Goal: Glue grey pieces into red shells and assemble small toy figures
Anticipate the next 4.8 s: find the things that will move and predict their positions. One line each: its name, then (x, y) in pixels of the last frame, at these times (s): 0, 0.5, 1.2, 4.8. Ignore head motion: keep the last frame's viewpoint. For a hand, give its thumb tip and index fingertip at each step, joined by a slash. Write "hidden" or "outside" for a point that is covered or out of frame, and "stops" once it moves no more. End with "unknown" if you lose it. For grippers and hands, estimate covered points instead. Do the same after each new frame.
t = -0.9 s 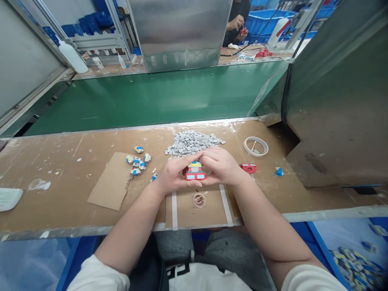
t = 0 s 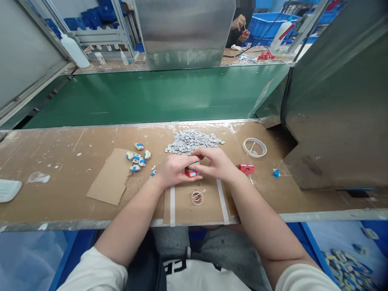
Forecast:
red toy figure with blue and yellow head: (192, 170) (189, 165) (188, 163) hidden
left hand: (202, 177)/(200, 163) (201, 174)/(197, 158) (198, 170)/(193, 155) unknown
right hand: (190, 166)/(192, 161) (204, 154)/(200, 151) (188, 173)/(185, 157) unknown

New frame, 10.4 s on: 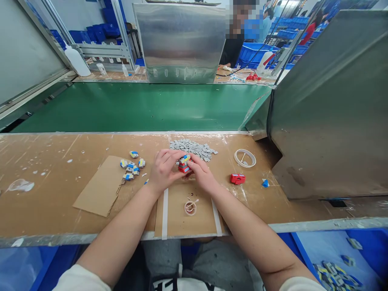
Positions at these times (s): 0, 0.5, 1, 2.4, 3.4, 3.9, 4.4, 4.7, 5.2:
red toy figure with blue and yellow head: (185, 165) (187, 164) (189, 162) hidden (232, 115) stops
red plastic toy shell: (238, 179) (238, 179) (238, 179) hidden (186, 173) (190, 169) (184, 173) (187, 178) (189, 184)
cotton glue swab: (193, 205) (193, 205) (193, 205) (193, 205) (193, 205) (192, 204) (194, 209) (196, 211) (199, 187)
left hand: (188, 168)/(187, 155) (189, 168)/(186, 155) (189, 169)/(185, 154) (190, 166)/(191, 163) (190, 161)/(197, 165) (199, 176)/(197, 166) (188, 154)/(188, 169) (193, 161)/(191, 178) (198, 168)/(185, 182)
right hand: (185, 162)/(181, 161) (186, 162)/(181, 162) (201, 151)/(183, 162) unknown

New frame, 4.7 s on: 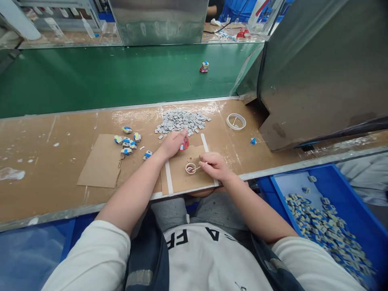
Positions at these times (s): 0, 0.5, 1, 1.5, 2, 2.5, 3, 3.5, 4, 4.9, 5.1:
red plastic toy shell: (184, 144) (188, 149) (189, 150) (184, 142) (174, 134) (174, 133) (176, 134) (176, 134) (178, 137) stops
cotton glue swab: (196, 168) (196, 148) (196, 148) (192, 167) stops
small grey plastic piece: hidden hidden hidden hidden hidden (189, 133) (202, 128) (206, 125) (183, 134) stops
left hand: (189, 126)/(188, 145) (193, 134)/(182, 149) (194, 135)/(183, 150) (187, 123)/(184, 143) (172, 113)/(177, 134) (170, 112)/(178, 134) (176, 117)/(181, 136) (177, 117)/(183, 136) (177, 123)/(180, 137) stops
right hand: (198, 162)/(211, 168) (200, 143)/(208, 154) (199, 144)/(207, 154) (191, 162)/(205, 168) (190, 134)/(191, 136) (188, 134)/(191, 133) (201, 129)/(199, 127) (206, 126)/(203, 127) (185, 134)/(186, 135) (182, 134)/(183, 135) (182, 134)/(183, 136)

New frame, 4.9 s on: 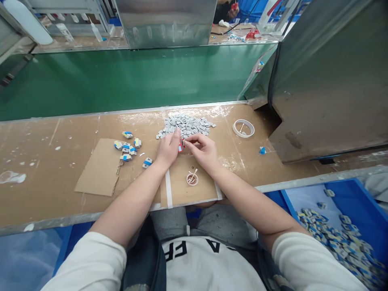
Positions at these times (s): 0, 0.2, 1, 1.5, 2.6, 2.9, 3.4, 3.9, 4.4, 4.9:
left hand: (179, 128)/(180, 144) (178, 128)/(180, 143) (183, 131)/(181, 146) (185, 133)/(182, 148) (185, 135)/(181, 148) (183, 135)/(181, 146) (180, 131)/(182, 145) (181, 138)/(183, 150) (180, 135)/(182, 148) (181, 138)/(183, 151)
right hand: (184, 142)/(185, 143) (184, 142)/(185, 144) (186, 147)/(188, 149) (185, 148)/(188, 149) (184, 149)/(189, 156) (184, 148)/(189, 156) (184, 149)/(188, 154) (184, 153)/(190, 159) stops

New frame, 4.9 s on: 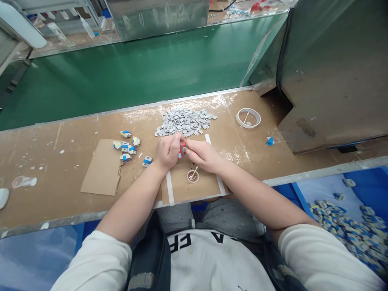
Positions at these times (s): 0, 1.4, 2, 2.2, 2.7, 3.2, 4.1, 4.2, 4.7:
red plastic toy shell: (182, 148) (176, 137) (179, 139) (182, 144) (187, 146) stops
cotton glue swab: (195, 172) (194, 172) (195, 172) (201, 157) (196, 142) (194, 146) (196, 140) (196, 140) (194, 142)
left hand: (178, 135)/(182, 147) (171, 115)/(183, 133) (181, 120)/(185, 136) (186, 122)/(188, 139) (191, 130)/(190, 141) stops
right hand: (184, 151)/(192, 155) (191, 175)/(206, 172) (193, 173)/(208, 169) (196, 153)/(213, 155) (194, 138)/(208, 146) (193, 143)/(208, 150) (198, 136)/(211, 145) (198, 136)/(212, 145) (192, 143)/(207, 150)

